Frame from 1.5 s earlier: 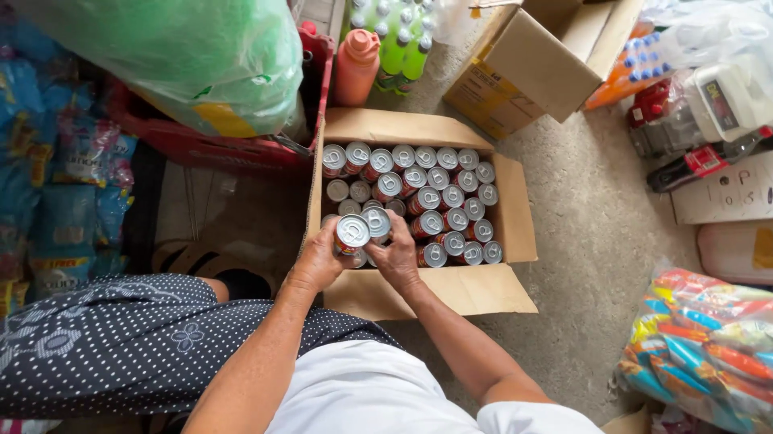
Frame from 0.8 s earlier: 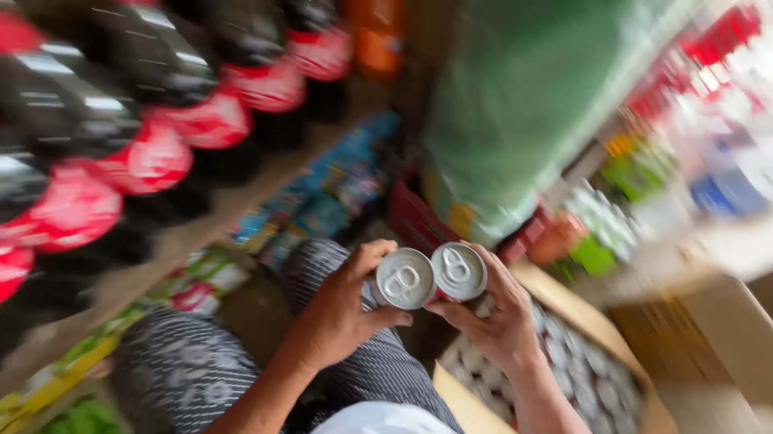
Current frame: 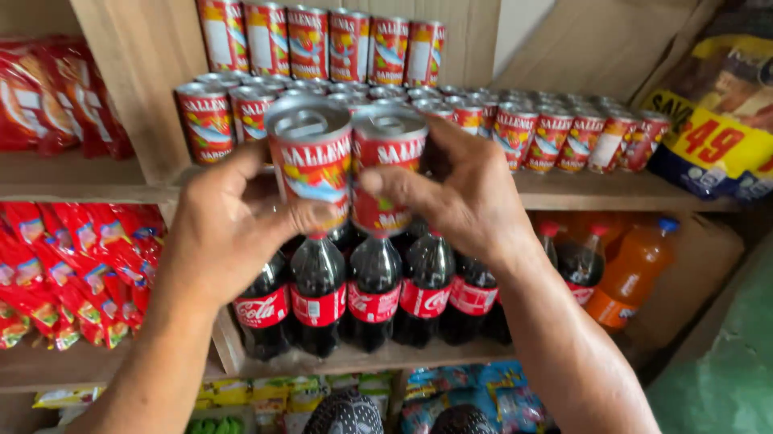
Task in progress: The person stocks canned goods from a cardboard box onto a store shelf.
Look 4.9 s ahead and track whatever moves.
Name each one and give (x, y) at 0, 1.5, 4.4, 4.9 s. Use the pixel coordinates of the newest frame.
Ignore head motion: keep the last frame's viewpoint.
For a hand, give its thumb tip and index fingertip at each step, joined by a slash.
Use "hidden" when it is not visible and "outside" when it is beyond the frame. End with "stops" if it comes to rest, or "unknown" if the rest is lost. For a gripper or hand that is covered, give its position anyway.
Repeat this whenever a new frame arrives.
red sardine can: (312, 163) (203, 24) (191, 4) (191, 4)
red sardine can: (388, 166) (252, 35) (244, 8) (244, 8)
left hand: (331, 210)/(311, 151) (181, 47)/outside (449, 411)/(448, 379) unknown
right hand: (370, 183)/(389, 138) (245, 65)/(272, 37) (446, 374)/(426, 378) unknown

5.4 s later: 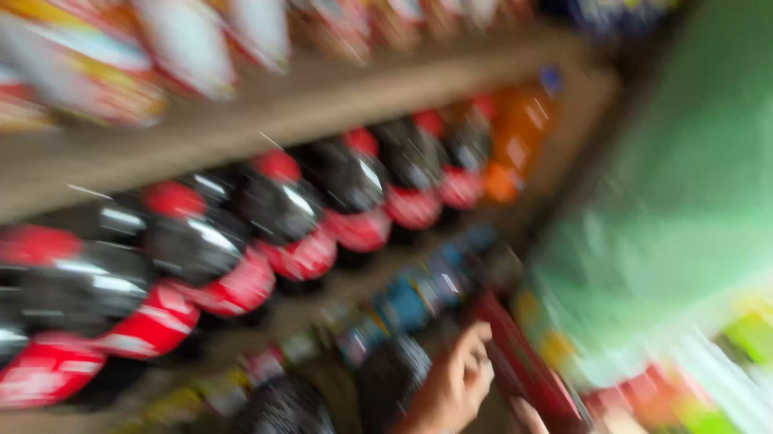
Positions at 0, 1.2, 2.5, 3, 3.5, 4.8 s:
red sardine can: hidden (599, 406) hidden hidden (431, 275) outside
red sardine can: hidden hidden hidden hidden (482, 289) outside
left hand: (490, 365)/(486, 330) outside unknown
right hand: (520, 403)/(525, 385) (575, 411)/(624, 411) outside unknown

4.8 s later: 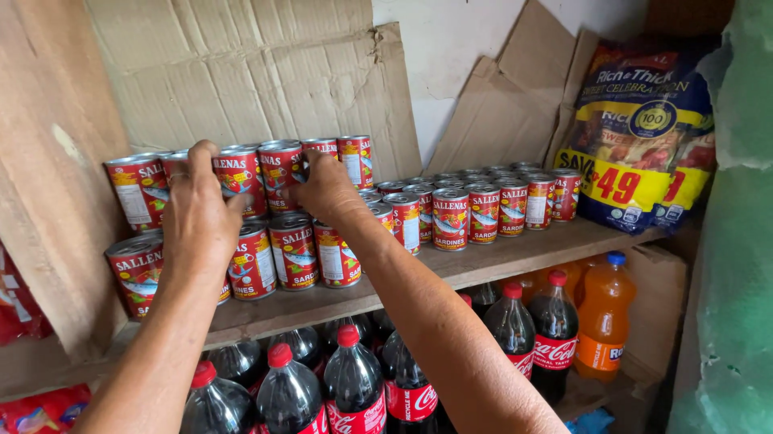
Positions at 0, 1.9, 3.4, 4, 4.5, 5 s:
right hand: (284, 193)/(302, 159) outside/(503, 426) outside outside outside unknown

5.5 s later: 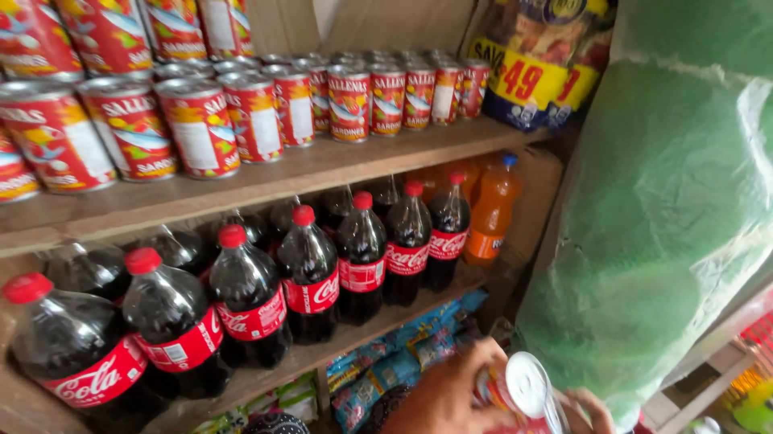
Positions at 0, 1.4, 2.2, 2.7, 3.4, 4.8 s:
red sardine can: (513, 386) (274, 20) (281, 38) (276, 38) hidden hidden
red sardine can: (543, 420) (305, 26) (309, 38) (304, 37) hidden hidden
left hand: (514, 426)/(502, 368) (280, 30)/outside (264, 22)/outside (258, 34)/(259, 18) (534, 345)/(536, 325) outside
right hand: outside/(572, 410) (297, 6)/outside (317, 61)/(332, 37) (312, 59)/(327, 40) (501, 360)/(495, 335) outside

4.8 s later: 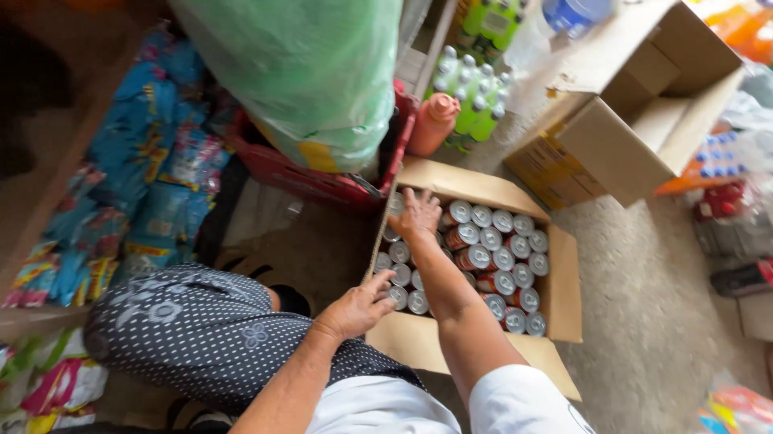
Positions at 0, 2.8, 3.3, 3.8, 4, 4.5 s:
right hand: (390, 218)/(407, 193) outside unknown

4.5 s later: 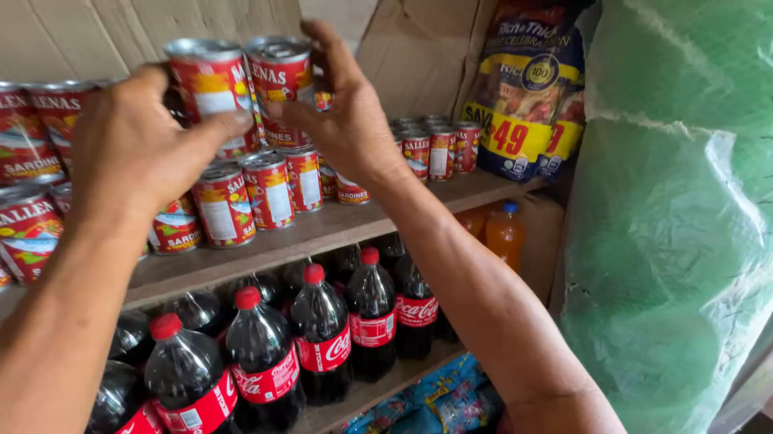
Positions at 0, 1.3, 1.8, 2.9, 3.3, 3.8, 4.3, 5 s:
red sardine can: (214, 96) (224, 119) (206, 110) hidden hidden hidden hidden hidden
red sardine can: (283, 90) (265, 114) (254, 107) hidden hidden hidden hidden hidden
left hand: (241, 122)/(194, 96) (237, 133)/(201, 79) (224, 130)/(174, 61) outside outside outside outside outside
right hand: (269, 112)/(306, 20) (261, 137)/(285, 102) (282, 110)/(309, 75) outside outside outside outside outside

